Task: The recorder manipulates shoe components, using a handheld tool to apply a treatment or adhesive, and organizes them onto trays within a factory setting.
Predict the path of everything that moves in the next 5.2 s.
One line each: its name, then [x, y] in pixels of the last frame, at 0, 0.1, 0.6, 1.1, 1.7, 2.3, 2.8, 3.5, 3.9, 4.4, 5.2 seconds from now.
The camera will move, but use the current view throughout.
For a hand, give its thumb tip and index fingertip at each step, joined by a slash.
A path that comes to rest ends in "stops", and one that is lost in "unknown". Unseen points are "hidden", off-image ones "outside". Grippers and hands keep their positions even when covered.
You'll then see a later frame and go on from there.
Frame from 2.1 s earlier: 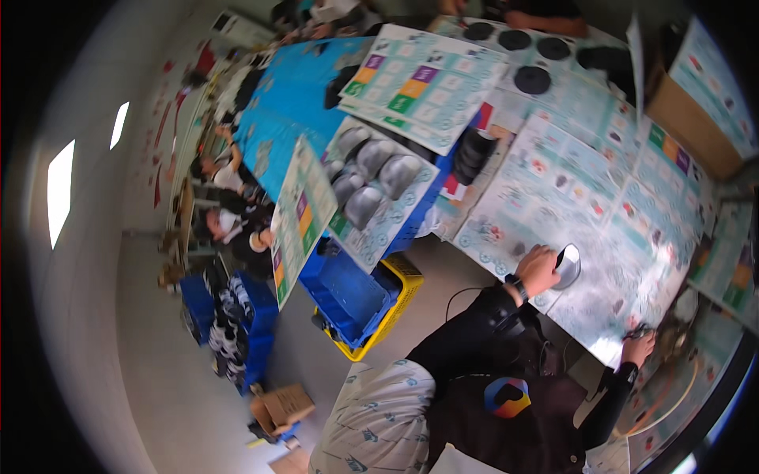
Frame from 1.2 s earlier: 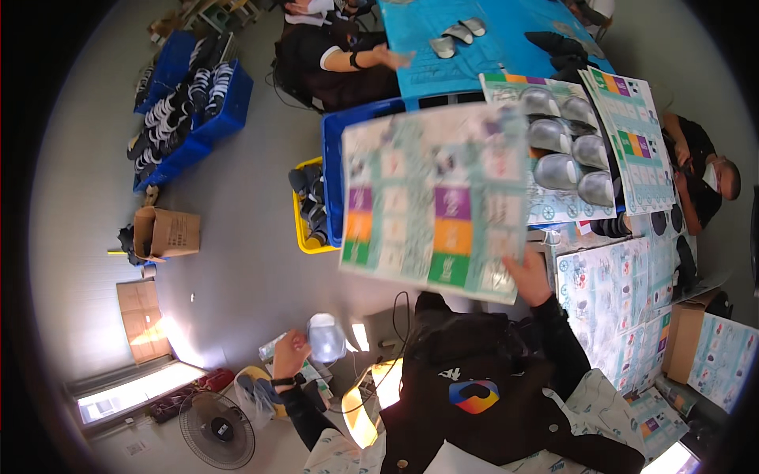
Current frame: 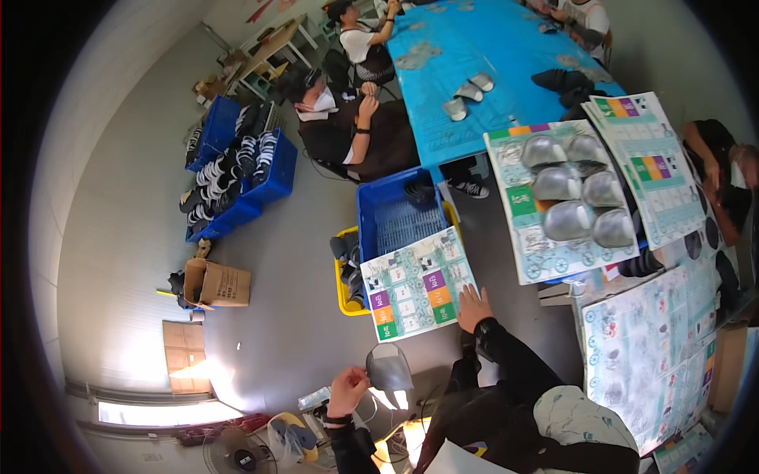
silver-coated shoe toe cap: [389, 372] [405, 363] [534, 254] [590, 253] [607, 250] [599, 235] stops
colorful printed cardboard sheet: [420, 284] [436, 284] stops
printed cardboard tray sheet: [561, 201] [561, 201] [561, 201] [561, 201] [578, 198] [571, 202] [577, 197] [579, 196] [574, 195] [576, 197] [600, 221]
silver-coated shoe toe cap: [543, 152] [543, 152] [543, 152] [543, 152] [543, 152] [543, 152] [560, 149] [564, 131] [610, 183] stops
silver-coated shoe toe cap: [555, 184] [555, 184] [555, 184] [555, 184] [555, 184] [555, 184] [555, 184] [555, 184] [561, 174] [598, 198] [598, 198]
silver-coated shoe toe cap: [586, 149] [586, 149] [586, 149] [586, 149] [586, 149] [586, 149] [586, 149] [586, 149] [586, 149] [586, 149] [572, 138]
left hand: [368, 376]/[366, 374] [381, 367]/[380, 365] [485, 230]/[487, 219] [546, 238]/[553, 230] [568, 242]/[581, 237] [531, 138]/[529, 141] [539, 176]/[542, 129] [549, 192]/[555, 140] [545, 203]/[553, 154] [568, 174]/[573, 134] [574, 158]/[570, 116]
right hand: [461, 310]/[464, 296] [473, 325]/[478, 314] [583, 394]/[581, 389] [601, 340]/[595, 336] [575, 283]/[571, 279] [579, 283]/[573, 284] [579, 283]/[574, 284] [582, 281]/[576, 283] [578, 275]/[572, 275] [572, 265]/[564, 267] [596, 302]/[590, 300]

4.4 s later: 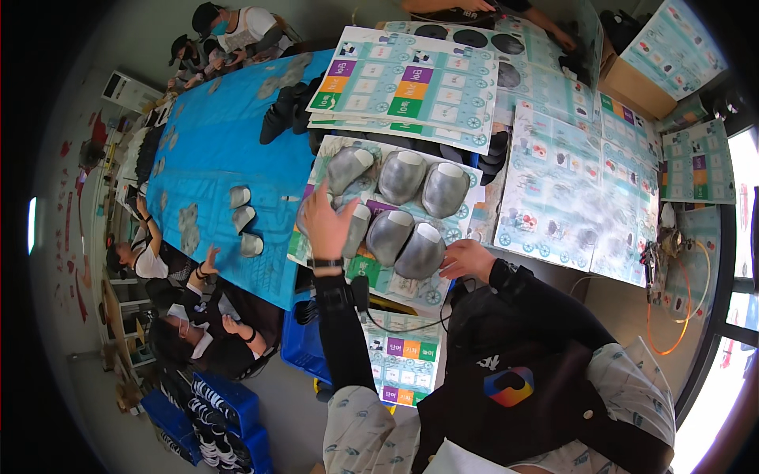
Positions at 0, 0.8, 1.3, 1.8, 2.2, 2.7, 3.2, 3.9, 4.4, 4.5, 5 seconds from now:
spray gun with hoses: [649, 257] [649, 257] [649, 257] [649, 257] [649, 257] [647, 254] [658, 249] [611, 230] [615, 227] [615, 232] [613, 246]
printed cardboard tray sheet: [384, 220] [427, 203] stops
dark shoe toe cap with white tip: hidden hidden [507, 165] [422, 143] [480, 147] [567, 236] [571, 233] [575, 232] stops
silver-coated shoe toe cap: [349, 168] [326, 161] [387, 155] stops
left hand: [358, 206]/[322, 175] [347, 172]/[305, 147] [421, 225]/[394, 191] [449, 148]/[440, 163] [480, 156]/[475, 159] [562, 251]/[556, 240] [561, 243]/[553, 231] [563, 226]/[558, 222] stops
right hand: [444, 251]/[442, 256] [492, 245]/[487, 245] [618, 286]/[613, 286] [639, 303]/[636, 302] [643, 284]/[644, 278] [639, 272]/[649, 256] [644, 265]/[647, 252] [605, 239]/[602, 238] [610, 237]/[607, 236] [611, 242]/[608, 242] [609, 255]/[606, 256]

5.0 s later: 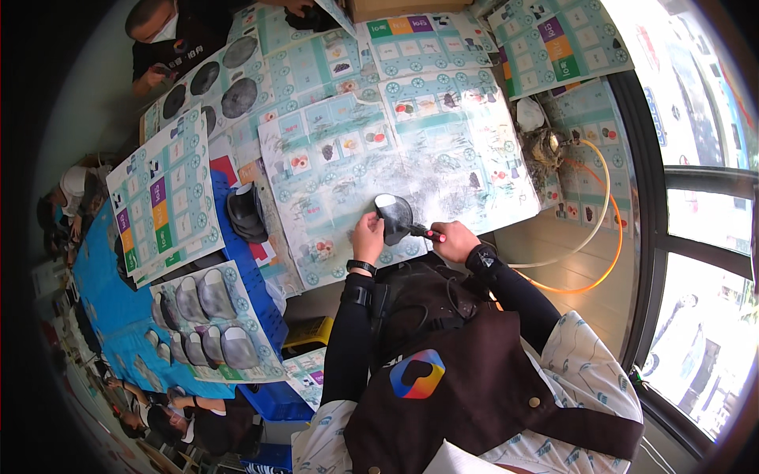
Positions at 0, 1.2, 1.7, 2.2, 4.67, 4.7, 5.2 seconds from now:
spray gun with hoses: [426, 232] [426, 223] [421, 237] [401, 211] [398, 233] [397, 233] [437, 208]
left hand: [379, 217]/[374, 212] [385, 218]/[375, 212] [391, 217]/[377, 212] [366, 219]/[359, 216] [360, 224]/[356, 227] [360, 225]/[356, 228] [369, 227]/[362, 230]
right hand: [435, 234]/[434, 233] [435, 231]/[434, 226] [432, 243]/[430, 239] [404, 220]/[406, 216] [411, 232]/[409, 231] [411, 234]/[408, 232] [446, 220]/[445, 211]

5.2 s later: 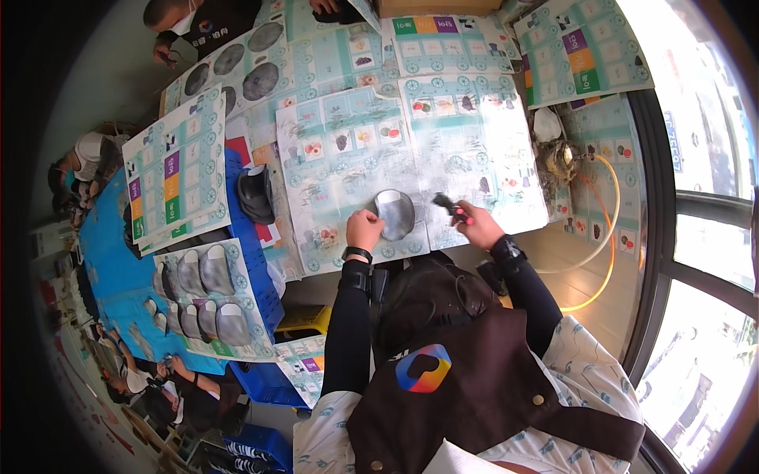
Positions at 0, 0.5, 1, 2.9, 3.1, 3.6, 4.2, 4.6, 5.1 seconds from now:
silver-coated shoe toe cap: [232, 324] [232, 324] [232, 324] [238, 320] [237, 323] [236, 326] [212, 366] [151, 345] [129, 318]
spray gun with hoses: [449, 207] [525, 190] [513, 211] hidden hidden hidden hidden hidden hidden
printed cardboard tray sheet: [210, 300] [210, 300] [210, 300] [216, 300] [215, 301] [214, 301] [189, 339] [136, 325] [127, 305]
dark shoe toe cap with white tip: [394, 214] [291, 267] [165, 289] [172, 298] [171, 298] [173, 295] [151, 330] [109, 316] [109, 293]
silver-coated shoe toe cap: [174, 318] [174, 318] hidden [175, 328] [174, 328] [172, 321] [152, 355] [112, 340] [105, 314]
silver-coated shoe toe cap: [191, 320] [191, 320] [191, 320] [193, 327] [192, 328] [190, 325] [169, 360] [123, 342] [112, 315]
silver-coated shoe toe cap: [209, 318] [209, 318] [209, 318] [214, 317] [212, 319] [213, 318] [189, 358] [135, 339] [119, 311]
silver-coated shoe toe cap: [168, 280] [168, 280] hidden [166, 279] [165, 279] [164, 274] [141, 313] [103, 305] [100, 282]
silver-coated shoe toe cap: [191, 273] [191, 273] [191, 273] [201, 267] [201, 270] [199, 271] [174, 314] [124, 303] [116, 279]
silver-coated shoe toe cap: [216, 269] [216, 269] [216, 269] [225, 266] [226, 268] [226, 273] [198, 316] [139, 303] [120, 282]
left hand: [380, 217]/[373, 220] [279, 265]/[271, 263] [157, 282]/[153, 284] [260, 301]/[258, 289] [262, 300]/[261, 290] [264, 307]/[260, 301] [240, 348]/[237, 346] [171, 330]/[173, 326] [147, 300]/[150, 297]
right hand: [457, 220]/[458, 212] [527, 196]/[532, 176] [444, 209]/[435, 196] [255, 263]/[251, 253] [255, 266]/[256, 260] [272, 264]/[268, 259] [263, 281]/[255, 279] [259, 349]/[250, 343] [241, 358]/[234, 344]

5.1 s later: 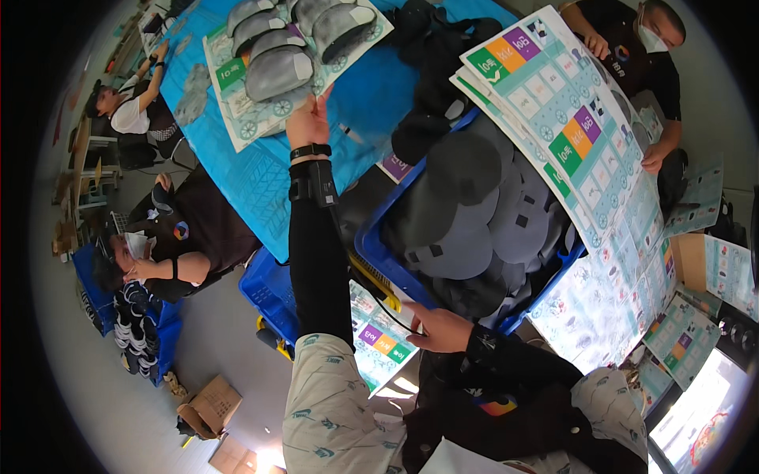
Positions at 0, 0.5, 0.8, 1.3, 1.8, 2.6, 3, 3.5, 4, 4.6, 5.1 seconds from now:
silver-coated shoe toe cap: [279, 72] [304, 42] [296, 40] [278, 45] [298, 46] [250, 118] hidden hidden hidden hidden hidden
printed cardboard tray sheet: [293, 57] [316, 20] [307, 24] [290, 33] [307, 37] [238, 32] stops
dark shoe toe cap with white tip: [318, 9] outside outside outside [311, 7] [250, 61] hidden hidden hidden hidden hidden
silver-coated shoe toe cap: [249, 14] outside outside [254, 10] [272, 17] [200, 88] hidden hidden hidden hidden hidden
silver-coated shoe toe cap: [257, 31] [282, 4] [278, 10] [260, 21] [279, 26] [215, 97] hidden hidden hidden hidden hidden
silver-coated shoe toe cap: [276, 44] [298, 17] [292, 20] [273, 29] [293, 32] [235, 106] hidden hidden hidden hidden hidden
silver-coated shoe toe cap: outside outside outside outside outside [232, 55] hidden hidden hidden hidden hidden
silver-coated shoe toe cap: [344, 17] outside outside [310, 8] [325, 13] [271, 67] hidden hidden hidden hidden hidden
silver-coated shoe toe cap: [344, 30] [365, 14] [349, 14] [326, 21] [342, 23] [298, 81] hidden hidden hidden hidden hidden
left hand: [323, 94]/[329, 96] [326, 63]/[330, 63] [320, 56]/[324, 56] [315, 57]/[321, 58] [319, 56]/[326, 58] [283, 234]/[307, 232] [495, 425]/[490, 410] [492, 429]/[498, 431] [459, 406]/[465, 402] [412, 413]/[414, 406] [363, 386]/[365, 384]
right hand: [419, 331]/[414, 302] [472, 353]/[462, 346] [455, 353]/[439, 342] [445, 346]/[426, 329] [446, 338]/[428, 313] [503, 398]/[484, 386] [553, 435]/[548, 427] [542, 419]/[545, 405] [580, 380]/[577, 379] [573, 461]/[582, 449] [511, 437]/[523, 432]

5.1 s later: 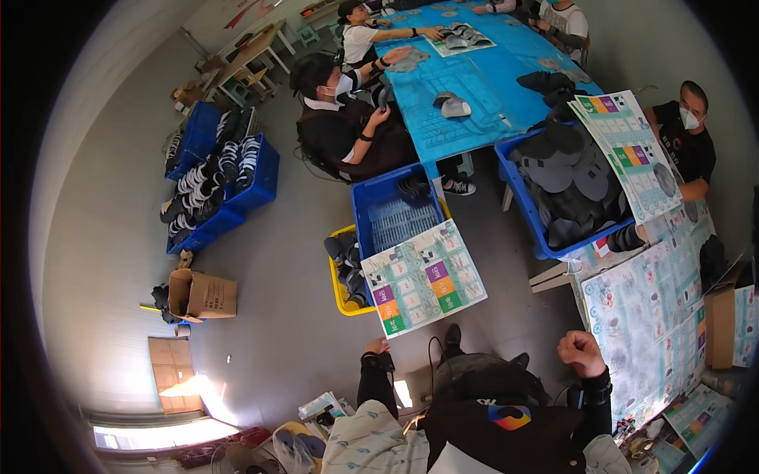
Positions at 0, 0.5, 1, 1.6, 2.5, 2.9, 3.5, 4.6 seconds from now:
left hand: [382, 333]/[383, 336] [394, 324]/[392, 320] [395, 314]/[393, 317] [395, 338]/[396, 343] [403, 335]/[403, 337] [405, 336]/[405, 337] [405, 333]/[406, 334] [435, 296]/[431, 277]
right hand: [563, 352]/[576, 352] [559, 338]/[567, 342] [559, 345]/[567, 349] [560, 355]/[579, 317] [553, 349]/[555, 322] [553, 350]/[555, 325] [552, 354]/[553, 332] [680, 285]/[708, 279]

